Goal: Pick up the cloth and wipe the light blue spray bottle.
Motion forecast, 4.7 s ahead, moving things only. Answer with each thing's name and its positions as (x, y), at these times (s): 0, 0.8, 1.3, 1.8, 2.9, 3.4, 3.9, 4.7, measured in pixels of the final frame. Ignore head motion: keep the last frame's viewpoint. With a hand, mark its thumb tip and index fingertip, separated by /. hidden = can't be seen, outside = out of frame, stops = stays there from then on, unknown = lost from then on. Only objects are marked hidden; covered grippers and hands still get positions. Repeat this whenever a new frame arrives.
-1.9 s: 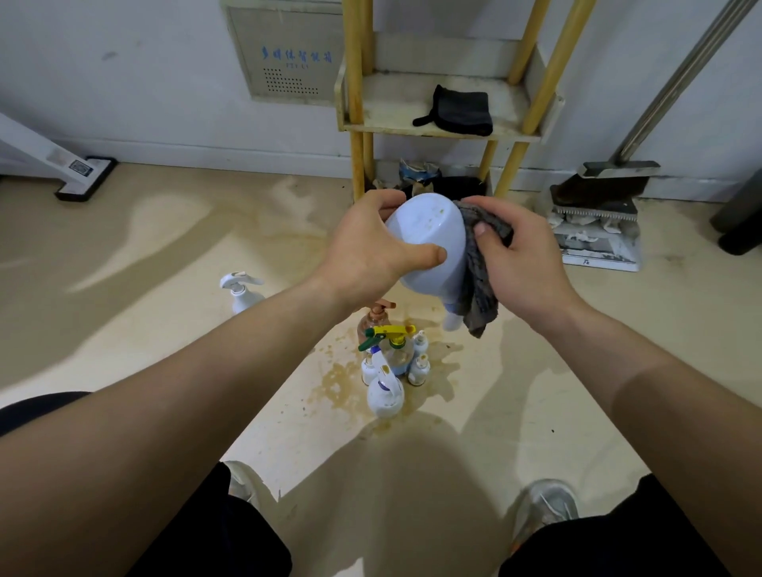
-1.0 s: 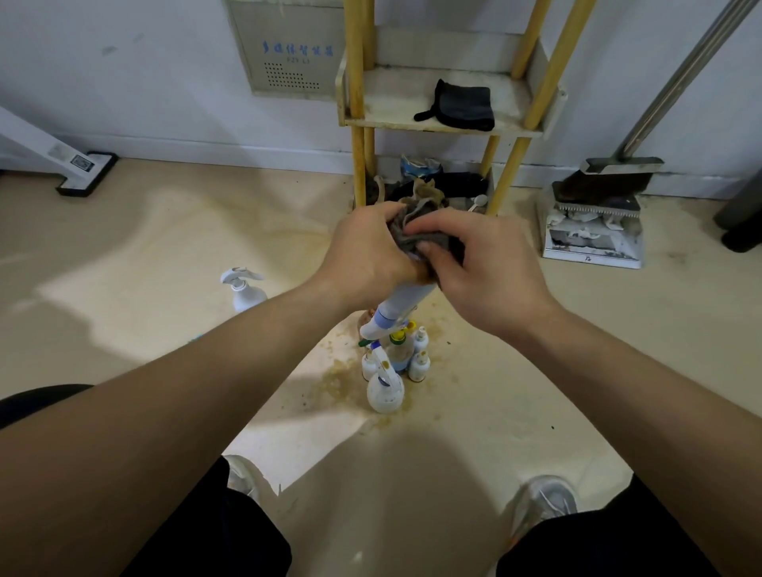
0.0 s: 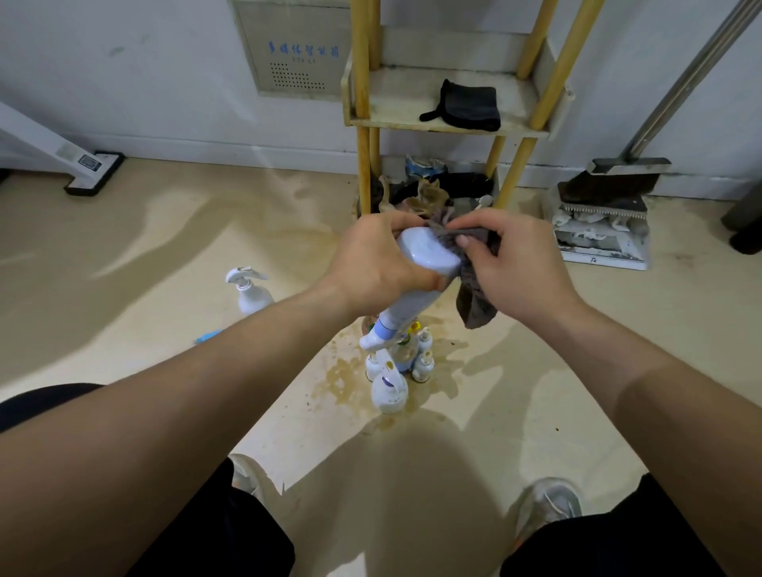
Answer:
light blue spray bottle with white trigger: (417, 276) (454, 283) (436, 252) (430, 208) (412, 188) (420, 178) (431, 185) (401, 200)
dark grey cloth: (473, 271) (476, 333) (474, 310) (466, 286) (435, 189) (463, 219) (449, 276) (452, 274)
left hand: (448, 279)/(433, 230) (452, 311)/(470, 246) (439, 305)/(408, 212) (447, 258)/(422, 201) (427, 239)/(423, 201) (432, 222)/(413, 183) (430, 184)/(412, 174) (430, 210)/(380, 195)
right hand: (464, 234)/(446, 224) (462, 250)/(455, 276) (458, 233)/(448, 245) (456, 229)/(451, 213) (466, 236)/(424, 218) (490, 215)/(463, 185) (462, 229)/(459, 185) (463, 232)/(449, 191)

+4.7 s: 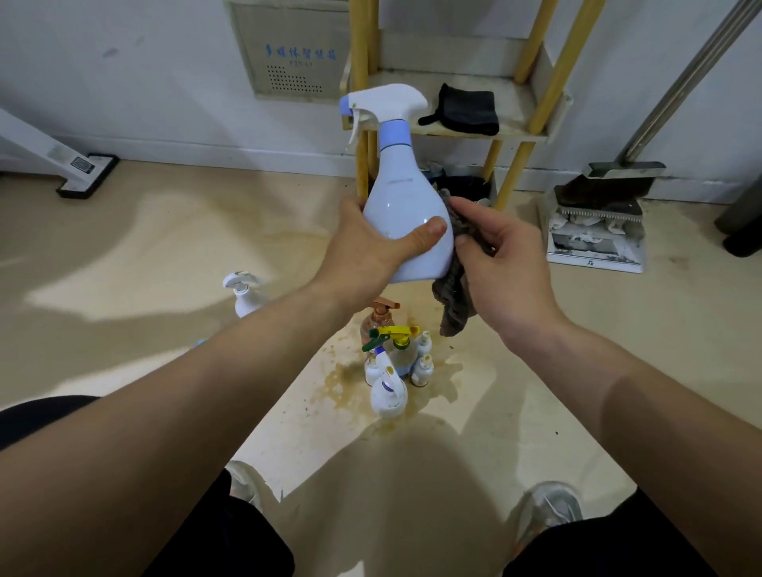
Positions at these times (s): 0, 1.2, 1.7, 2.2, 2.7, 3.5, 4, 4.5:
light blue spray bottle with white trigger: (404, 205) (410, 210) (455, 211) (469, 217) (463, 222) (470, 217) (460, 223) (476, 224)
dark grey cloth: (455, 280) (475, 281) (474, 311) (447, 312) (420, 306) (414, 262) (426, 227) (441, 250)
left hand: (433, 215)/(382, 200) (397, 209)/(402, 207) (418, 234)/(436, 205) (396, 277)/(413, 250) (390, 281)/(420, 268) (407, 212)/(429, 225) (428, 233)/(438, 206) (451, 264)/(471, 240)
right hand: (466, 237)/(452, 195) (500, 235)/(474, 210) (453, 214)/(449, 212) (475, 219)/(456, 219) (463, 243)/(447, 227) (470, 221)/(452, 215) (485, 208)/(458, 211) (467, 218)/(469, 225)

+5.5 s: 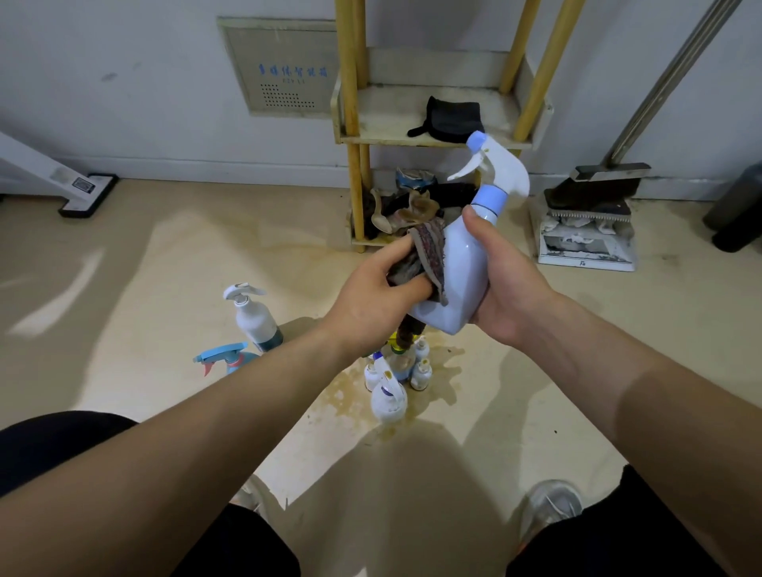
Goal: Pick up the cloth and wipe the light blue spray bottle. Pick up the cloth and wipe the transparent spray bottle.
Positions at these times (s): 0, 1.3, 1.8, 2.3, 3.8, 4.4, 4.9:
light blue spray bottle with white trigger: (464, 252) (304, 302) (292, 306) (295, 312) stops
dark grey cloth: (423, 258) (179, 337) (188, 278) (191, 283) (476, 362) (492, 328) (489, 219)
transparent spray bottle with yellow-green trigger: (400, 357) (400, 357) (400, 357) (400, 357) (399, 356) (399, 332) (417, 303)
left hand: (431, 277)/(446, 248) (187, 314)/(210, 305) (187, 264)/(197, 254) (195, 266)/(207, 252) (388, 338)/(393, 333) (399, 301)/(399, 302) (415, 231)/(413, 217)
right hand: (461, 208)/(436, 232) (288, 285)/(301, 284) (281, 301)/(293, 303) (296, 307)/(309, 297) (465, 353)/(467, 341) (481, 316)/(483, 301) (483, 199)/(473, 164)

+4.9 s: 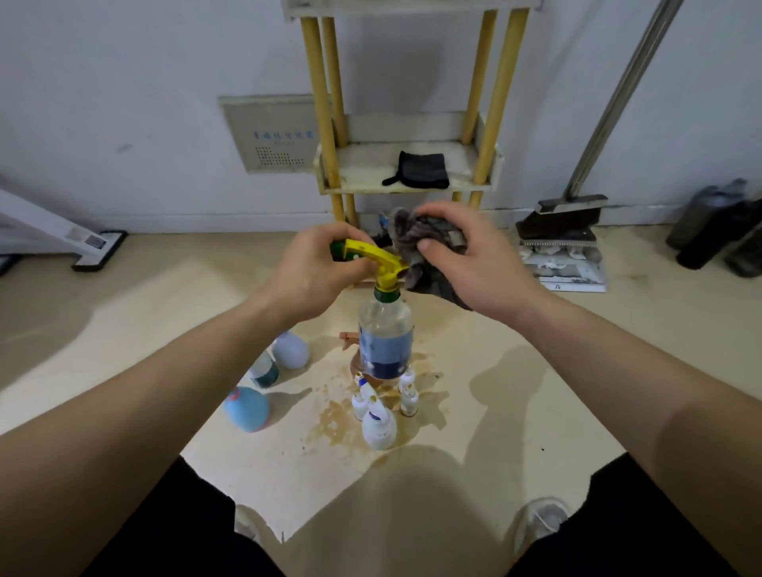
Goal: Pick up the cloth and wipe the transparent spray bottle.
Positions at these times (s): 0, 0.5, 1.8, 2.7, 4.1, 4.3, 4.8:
dark grey cloth: (429, 252) (438, 262) (405, 257) (400, 253) (442, 247) (445, 239) (423, 241)
transparent spray bottle with yellow-green trigger: (386, 326) (363, 319) (389, 305) (387, 307) (415, 305) (410, 299) (394, 267)
left hand: (375, 265)/(372, 254) (363, 263)/(359, 247) (356, 230)/(354, 223) (369, 232)/(364, 225) (363, 256)/(375, 253) (413, 337)/(404, 290) (412, 296)/(397, 270)
right hand: (422, 237)/(412, 211) (427, 253)/(414, 237) (402, 261)/(394, 239) (395, 277)/(400, 242) (405, 244)/(408, 239) (409, 239)/(410, 233) (414, 243)/(409, 213)

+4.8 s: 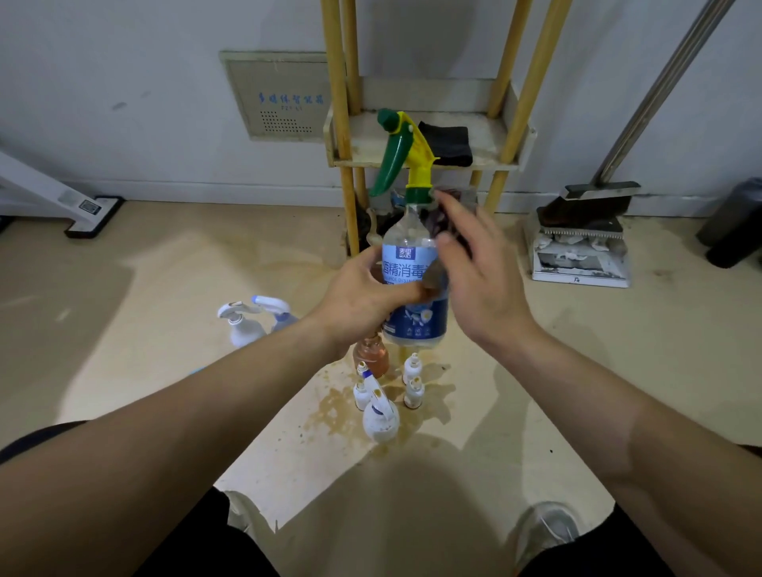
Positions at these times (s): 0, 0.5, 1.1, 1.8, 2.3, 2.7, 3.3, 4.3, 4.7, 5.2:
dark grey cloth: (450, 226) (460, 246) (461, 242) (449, 290) (415, 249) (460, 237) (426, 215) (460, 244) (449, 251) (415, 270)
transparent spray bottle with yellow-green trigger: (413, 256) (412, 255) (408, 237) (405, 237) (378, 224) (416, 258) (411, 256) (404, 247) (397, 245) (370, 230)
left hand: (432, 290)/(416, 258) (437, 285)/(413, 258) (436, 262)/(405, 240) (399, 255)/(390, 237) (385, 233)/(383, 235) (421, 273)/(417, 249) (430, 262)/(415, 247) (400, 268)/(403, 247) (407, 271)/(402, 254) (393, 243)/(374, 234)
right hand: (440, 229)/(435, 192) (448, 233)/(435, 213) (453, 228)/(446, 193) (447, 261)/(432, 225) (409, 279)/(393, 233) (455, 226)/(441, 191) (440, 238)/(412, 216) (445, 251)/(458, 206) (438, 247)/(432, 228) (414, 299)/(398, 243)

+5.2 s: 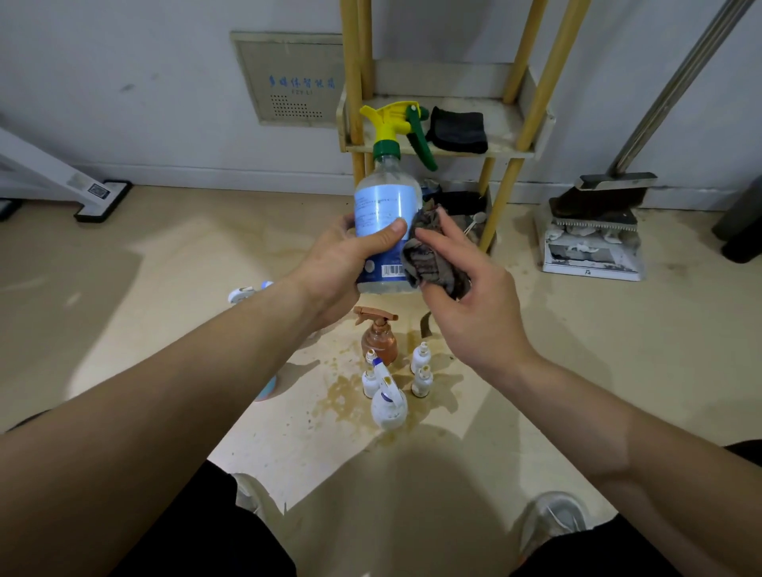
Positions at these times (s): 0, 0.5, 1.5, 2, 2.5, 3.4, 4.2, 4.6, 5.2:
dark grey cloth: (433, 255) (461, 229) (436, 240) (436, 247) (463, 231) (438, 233) (463, 220) (440, 226) (456, 227)
transparent spray bottle with yellow-green trigger: (387, 214) (413, 227) (399, 228) (396, 223) (409, 232) (394, 220) (416, 228) (406, 234) (414, 230)
left hand: (412, 227)/(391, 218) (419, 242)/(396, 222) (405, 220)/(393, 220) (399, 221)/(381, 214) (402, 223)/(409, 234) (400, 211)/(386, 211) (394, 225)/(391, 223) (403, 219)/(416, 235) (405, 222)/(408, 232)
right hand: (431, 285)/(417, 227) (452, 245)/(452, 184) (430, 270)/(431, 205) (421, 272)/(424, 211) (443, 252)/(452, 192) (418, 251)/(426, 190) (452, 225)/(467, 181) (434, 240)/(430, 191) (445, 236)/(457, 184)

